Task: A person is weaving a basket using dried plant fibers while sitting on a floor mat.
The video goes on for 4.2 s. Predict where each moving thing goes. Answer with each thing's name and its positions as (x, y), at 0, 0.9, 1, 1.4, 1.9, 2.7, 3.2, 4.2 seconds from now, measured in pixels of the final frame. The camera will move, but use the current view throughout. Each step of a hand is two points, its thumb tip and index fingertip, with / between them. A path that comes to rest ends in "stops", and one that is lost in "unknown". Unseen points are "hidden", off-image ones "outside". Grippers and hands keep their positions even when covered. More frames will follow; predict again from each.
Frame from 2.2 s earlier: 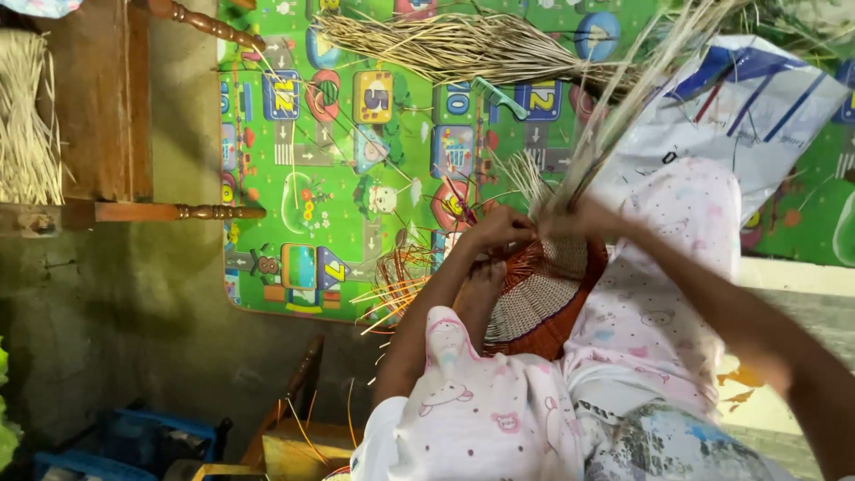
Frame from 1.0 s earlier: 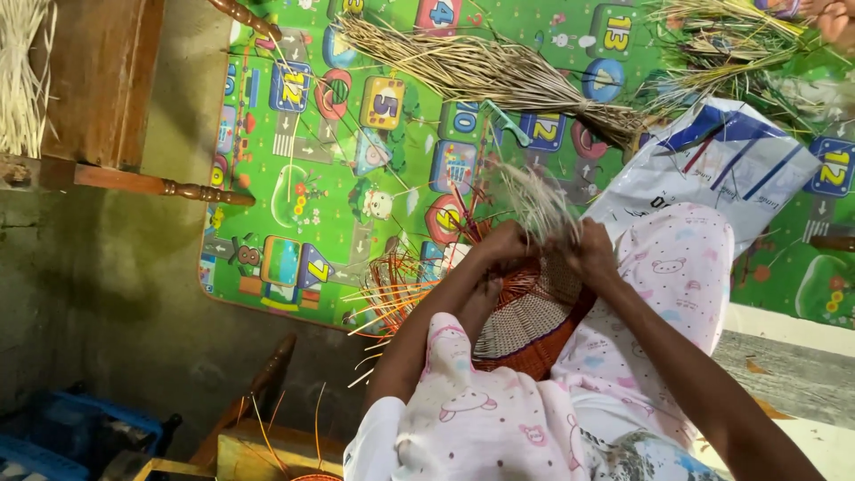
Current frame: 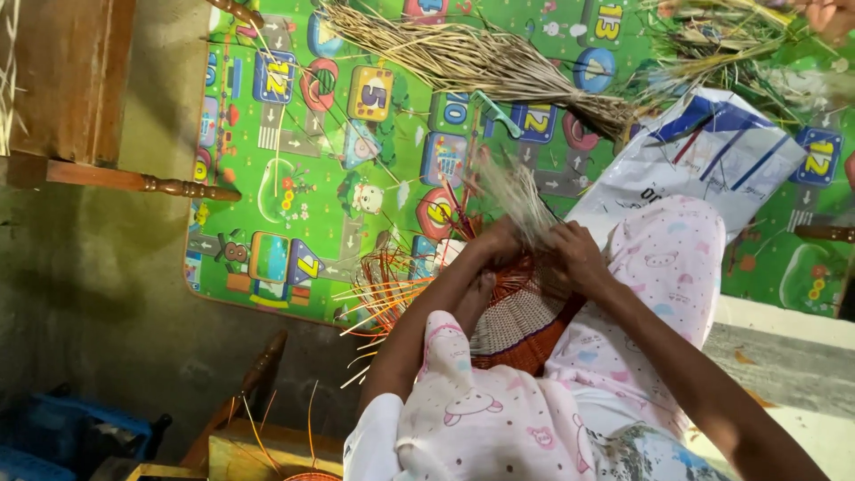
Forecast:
left hand: (529, 258)/(521, 258) (541, 238)/(538, 233) (540, 241)/(535, 235) (541, 238)/(540, 232) (533, 236)/(531, 234) (535, 235)/(533, 220) (541, 238)/(536, 228) (542, 233)/(539, 226)
right hand: (550, 265)/(544, 246) (533, 239)/(551, 242) (541, 248)/(553, 249) (539, 225)/(549, 220) (548, 240)/(556, 227) (540, 247)/(549, 233) (555, 233)/(562, 234) (552, 238)/(558, 236)

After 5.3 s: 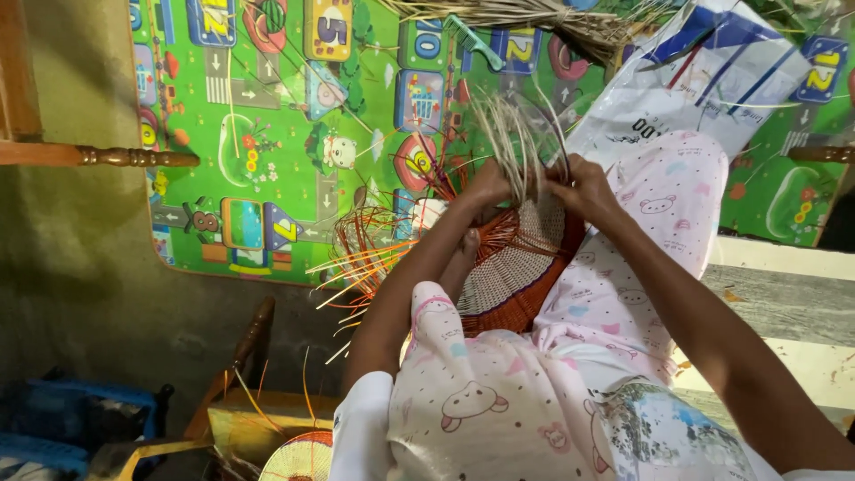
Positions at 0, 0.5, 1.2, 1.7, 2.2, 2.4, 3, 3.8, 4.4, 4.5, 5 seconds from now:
bunch of pale weaving strands: (513, 144) (523, 142) (515, 137) (517, 139) (522, 145) (524, 142) (516, 141) (518, 134) (532, 139) (532, 131) (535, 131)
right hand: (543, 187)/(554, 183) (534, 166)/(550, 166) (543, 180)/(549, 177) (543, 179)/(551, 175) (546, 171)/(552, 165) (555, 193)/(560, 192) (551, 189)/(553, 190) (535, 157)/(535, 152) (545, 152)/(546, 150) (550, 156)/(554, 142) (555, 155)/(559, 155)

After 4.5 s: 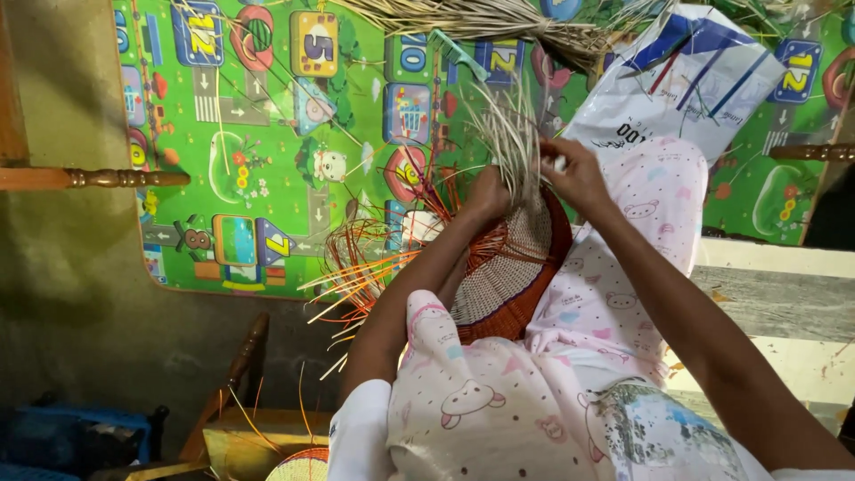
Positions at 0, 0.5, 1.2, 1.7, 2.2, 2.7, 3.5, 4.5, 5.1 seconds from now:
bunch of pale weaving strands: (514, 142) (517, 141) (502, 125) (557, 237) (563, 237) (577, 250) (568, 243) stops
left hand: (519, 189)/(508, 191) (523, 187)/(515, 193) (496, 169)/(495, 167) (419, 92)/(442, 109) (451, 98)/(467, 58) (525, 170)/(520, 178) (530, 191)/(534, 188) (547, 164)/(508, 175) (539, 169)/(529, 173)
right hand: (533, 165)/(535, 152) (538, 164)/(542, 165) (492, 229)/(515, 192) (654, 321)/(637, 294) (765, 342)/(811, 311) (547, 175)/(551, 188) (535, 171)/(533, 182) (554, 108)/(548, 115) (555, 97)/(545, 106)

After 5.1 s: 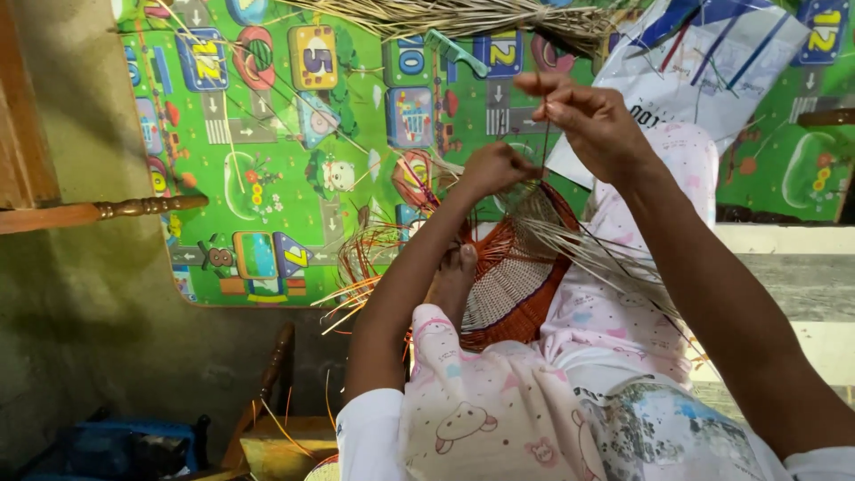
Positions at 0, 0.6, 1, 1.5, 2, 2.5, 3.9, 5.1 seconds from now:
red and cream woven basket: (513, 273) (513, 281) (512, 284) (506, 290) (509, 293) (509, 288) (511, 277) (508, 287)
bunch of pale weaving strands: (572, 243) (570, 243) (548, 223) (509, 194) (502, 181) (519, 194) (505, 183) (488, 167)
left hand: (542, 172)/(533, 177) (543, 185)/(543, 180) (493, 232)/(498, 236) (445, 191)/(443, 204) (496, 247)/(494, 246) (430, 309)/(425, 309) (371, 90)/(342, 84) (503, 215)/(500, 216)
right hand: (547, 107)/(538, 116) (542, 93)/(533, 102) (533, 181)/(531, 179) (497, 209)/(492, 207) (505, 216)/(495, 213) (486, 253)/(491, 251) (562, 198)/(553, 180) (525, 218)/(532, 215)

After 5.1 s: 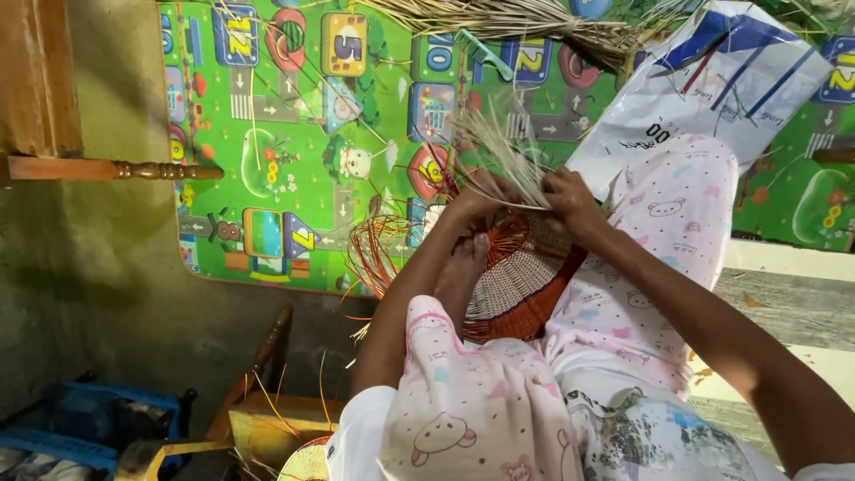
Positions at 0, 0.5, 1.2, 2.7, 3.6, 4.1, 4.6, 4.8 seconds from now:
left hand: (517, 206)/(514, 207) (522, 200)/(506, 206) (527, 196)/(512, 207) (536, 192)/(527, 193) (530, 197)/(526, 190) (534, 186)/(530, 185) (536, 184)/(530, 184) (539, 192)/(531, 191)
right hand: (539, 212)/(546, 209) (534, 203)/(537, 199) (531, 196)/(532, 194) (547, 186)/(555, 184) (529, 197)/(535, 185) (539, 205)/(540, 184) (533, 154)/(538, 159) (541, 128)/(538, 142)

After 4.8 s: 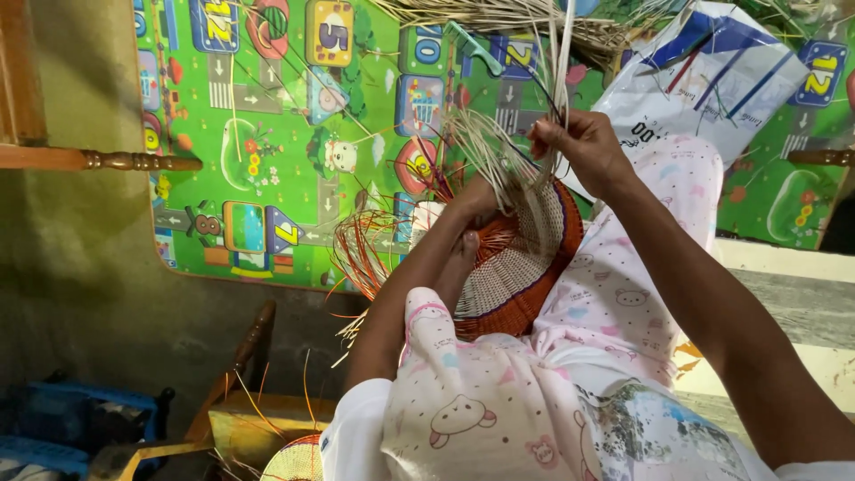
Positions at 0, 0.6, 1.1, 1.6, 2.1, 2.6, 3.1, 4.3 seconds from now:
right hand: (538, 124)/(534, 138) (534, 186)/(534, 183) (520, 213)/(536, 195) (528, 182)/(528, 178) (546, 186)/(554, 185) (536, 191)/(541, 188) (537, 190)/(538, 181) (546, 183)/(552, 183)

